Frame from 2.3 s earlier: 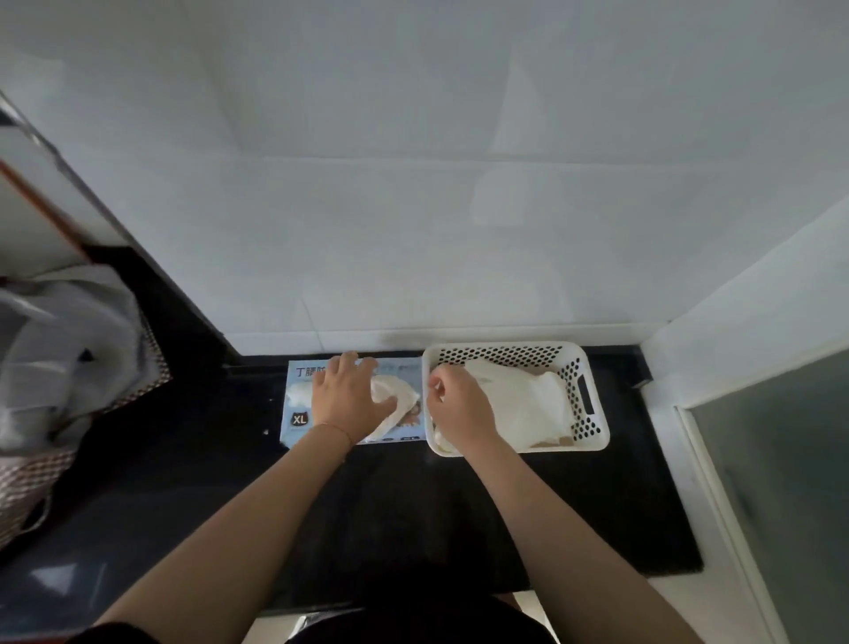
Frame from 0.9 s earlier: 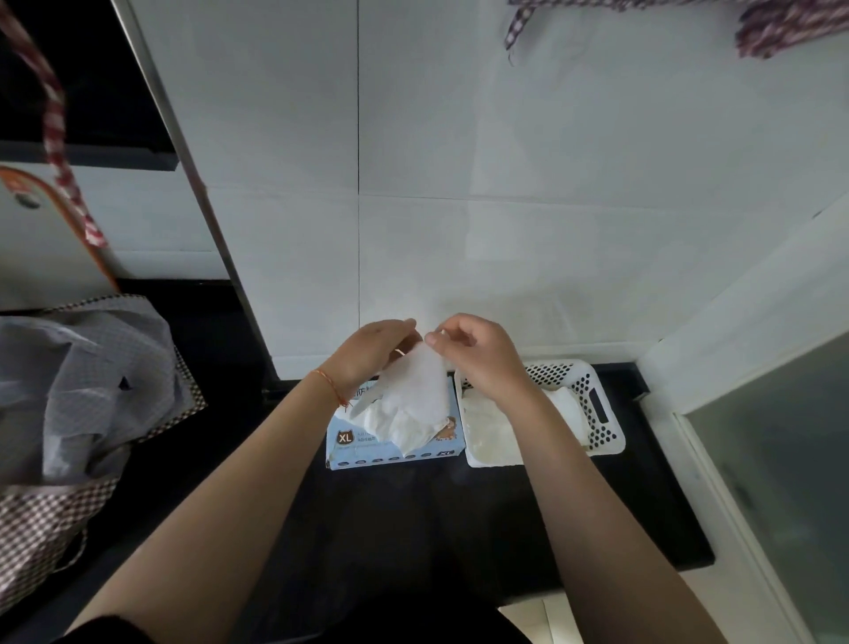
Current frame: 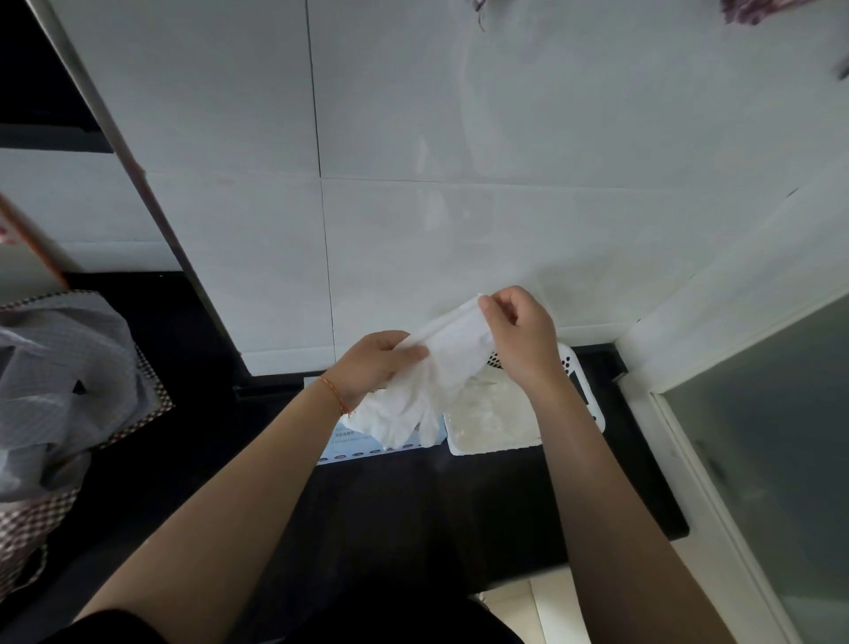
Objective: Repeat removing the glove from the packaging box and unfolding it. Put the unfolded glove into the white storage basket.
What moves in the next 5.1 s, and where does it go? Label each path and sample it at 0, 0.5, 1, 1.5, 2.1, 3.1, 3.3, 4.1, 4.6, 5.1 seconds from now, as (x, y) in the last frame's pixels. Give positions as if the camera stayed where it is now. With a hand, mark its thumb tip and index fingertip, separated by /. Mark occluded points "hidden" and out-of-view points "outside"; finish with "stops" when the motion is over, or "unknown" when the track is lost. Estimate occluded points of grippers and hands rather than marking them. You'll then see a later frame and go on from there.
white disposable glove: (435, 365) (467, 405) (506, 407) (518, 404) (521, 400) (521, 400) (521, 400) (521, 400) (521, 400) hidden
white disposable glove: (369, 424) (369, 424) (369, 424) (369, 424) (369, 424) (376, 363) (374, 350) (392, 340) (446, 356) (489, 405)
left hand: (428, 352)/(412, 366) (444, 376)/(440, 385) (486, 366)/(477, 376) (514, 425)/(501, 377) (423, 385)/(422, 376) (352, 340)/(357, 348) (353, 326)/(358, 339) (378, 314)/(380, 320) (413, 333)/(411, 349) (475, 362)/(474, 372)
right hand: (484, 297)/(488, 310) (518, 367)/(516, 378) (558, 369)/(559, 379) (553, 367)/(558, 372) (467, 376)/(473, 385) (399, 340)/(401, 346) (368, 367)/(386, 320) (426, 295)/(422, 306) (488, 307)/(481, 315) (541, 372)/(533, 372)

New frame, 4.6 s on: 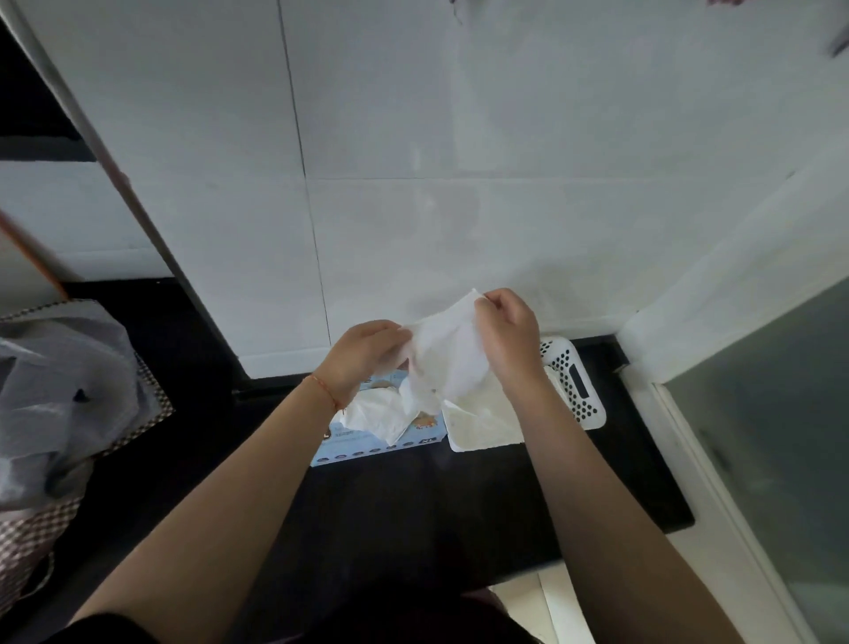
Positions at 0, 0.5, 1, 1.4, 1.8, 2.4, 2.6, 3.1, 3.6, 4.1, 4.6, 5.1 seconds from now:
white disposable glove: (443, 355) (485, 404) (522, 400) (521, 402) (518, 406) (503, 406) (506, 407) (512, 401) stops
white disposable glove: (378, 414) (378, 414) (378, 414) (378, 414) (378, 414) (378, 414) (378, 414) (378, 414) (377, 416) (388, 351) (391, 340) (394, 356)
left hand: (410, 333)/(408, 348) (475, 360)/(474, 370) (524, 397)/(519, 375) (525, 419)/(508, 370) (525, 428)/(506, 374) (489, 435)/(480, 390) (492, 437)/(481, 392) (455, 376)/(445, 361) (373, 450)/(359, 375) (362, 437)/(339, 369) (389, 352)/(381, 337) (381, 318)/(383, 333)
right hand: (483, 304)/(477, 312) (541, 368)/(534, 368) (559, 371)/(555, 374) (557, 384)/(558, 369) (550, 396)/(548, 382) (515, 422)/(514, 382) (520, 431)/(517, 381) (482, 368)/(481, 371) (402, 423)/(401, 417) (429, 299)/(425, 306) (409, 299)/(407, 296) (381, 336)/(399, 313)

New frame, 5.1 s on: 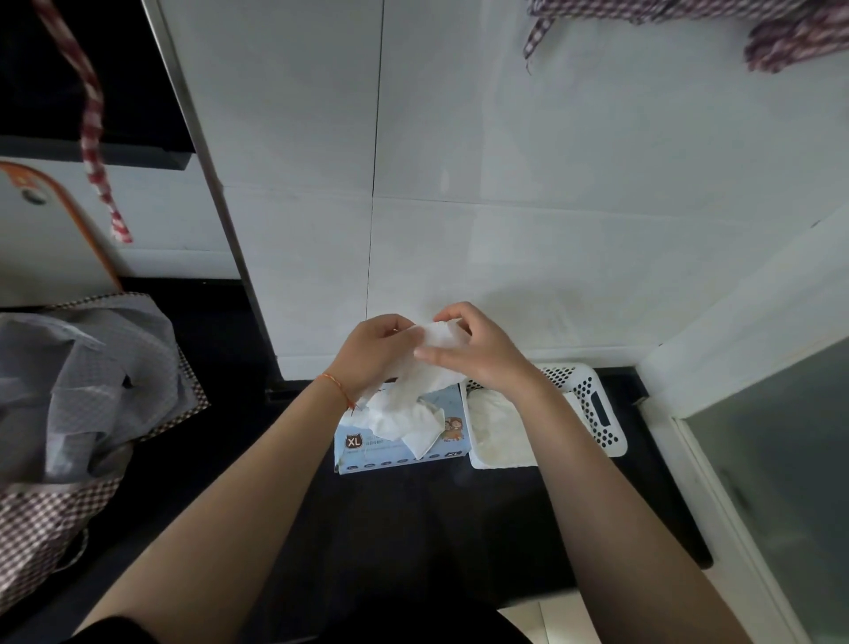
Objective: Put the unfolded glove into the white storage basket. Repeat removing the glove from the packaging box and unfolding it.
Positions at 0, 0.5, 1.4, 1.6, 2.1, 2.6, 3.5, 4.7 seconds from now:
white disposable glove: (427, 365) (459, 358) (520, 415) (527, 423) (538, 422) stops
white disposable glove: (406, 422) (406, 422) (406, 422) (406, 422) (406, 422) (406, 422) (411, 353) (481, 362)
left hand: (417, 328)/(418, 342) (440, 371)/(422, 376) (508, 373)/(508, 383) (508, 378)/(517, 370) (533, 440)/(526, 392) (447, 399)/(436, 385) (410, 319)/(409, 334) (454, 354)/(439, 364)
right hand: (419, 344)/(435, 324) (499, 324)/(495, 324) (574, 398)/(554, 397) (579, 407)/(558, 401) (576, 414)/(566, 404) (496, 389)/(494, 396) (427, 342)/(436, 315) (491, 301)/(493, 315)

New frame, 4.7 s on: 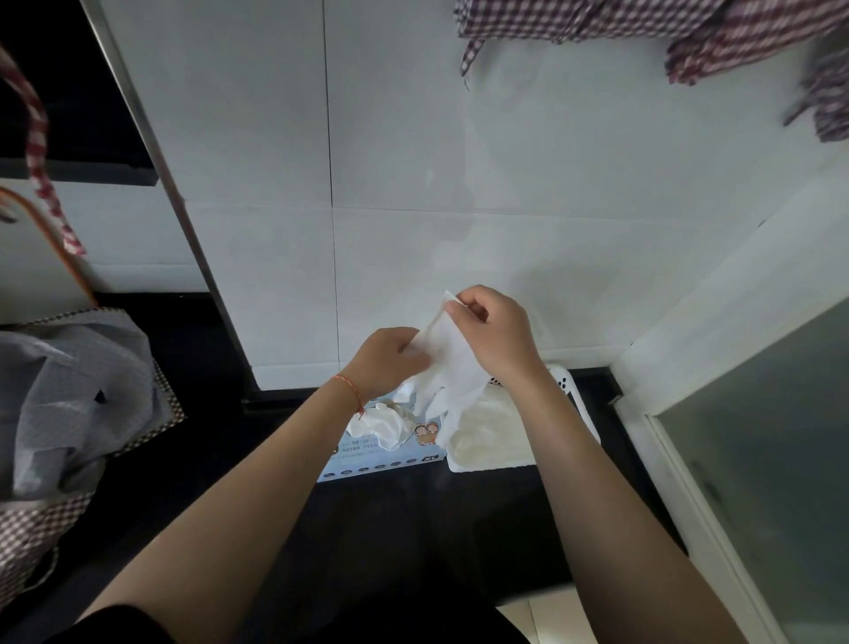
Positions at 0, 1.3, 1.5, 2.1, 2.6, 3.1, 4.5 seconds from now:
white disposable glove: (448, 364) (518, 414) (531, 416) (525, 414) (497, 425) stops
white disposable glove: (379, 425) (379, 425) (379, 425) (379, 425) (379, 425) (377, 406) (379, 390)
left hand: (423, 357)/(408, 367) (481, 377)/(482, 373) (513, 413)/(507, 388) (503, 419)/(480, 386) (382, 422)/(372, 405) (360, 375)/(358, 389) (385, 345)/(385, 355)
right hand: (454, 304)/(457, 317) (558, 414)/(535, 399) (556, 414)/(534, 399) (555, 411)/(546, 396) (430, 407)/(426, 403) (389, 382)/(393, 391) (417, 366)/(444, 385)

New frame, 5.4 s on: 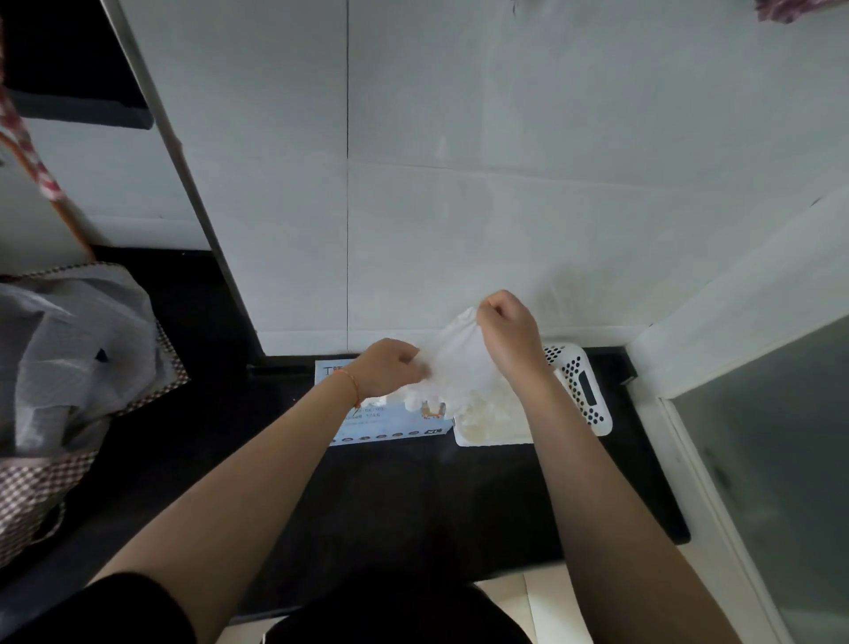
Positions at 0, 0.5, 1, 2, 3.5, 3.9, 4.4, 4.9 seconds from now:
white disposable glove: (454, 365) (487, 393) (508, 402) (491, 407) stops
white disposable glove: hidden hidden (381, 389) (381, 389) (413, 326) (371, 372) (401, 367) (446, 362)
left hand: (424, 372)/(402, 373) (459, 360)/(454, 367) (480, 354)/(488, 348) (502, 393)/(492, 358) (386, 311)/(393, 318) (412, 302)/(415, 323) (421, 340)/(412, 341) (431, 379)/(408, 384)
right hand: (488, 314)/(480, 317) (544, 370)/(539, 367) (569, 381)/(562, 366) (533, 370)/(526, 364) (443, 275)/(441, 275) (405, 325)/(411, 309) (443, 322)/(441, 322) (486, 320)/(474, 315)

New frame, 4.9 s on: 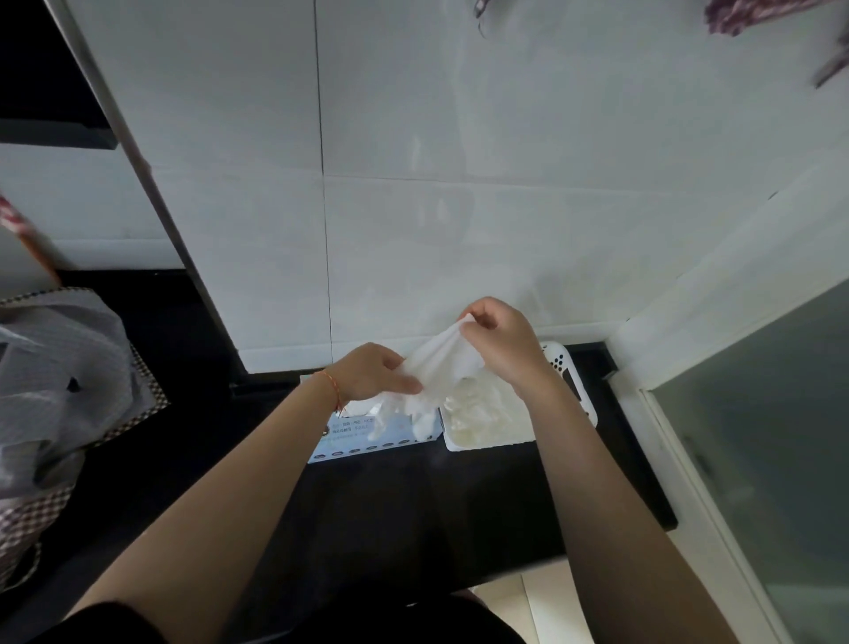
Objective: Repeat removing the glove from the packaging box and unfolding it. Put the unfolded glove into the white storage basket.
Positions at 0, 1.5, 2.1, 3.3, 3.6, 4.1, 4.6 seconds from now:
white disposable glove: (432, 372) (520, 395) (508, 400) stops
white disposable glove: (379, 399) (379, 399) (379, 399) (381, 353) (386, 339) (387, 378) (408, 377)
left hand: (418, 388)/(395, 395) (468, 396)/(486, 375) (469, 380)/(461, 351) (368, 386)/(346, 346) (357, 337)/(356, 293) (393, 320)/(386, 348) (402, 374)/(381, 383)
right hand: (469, 327)/(458, 323) (546, 390)/(538, 369) (499, 361)/(497, 361) (410, 326)/(413, 343) (415, 308)/(410, 318) (409, 305)/(394, 346) (454, 306)/(454, 331)

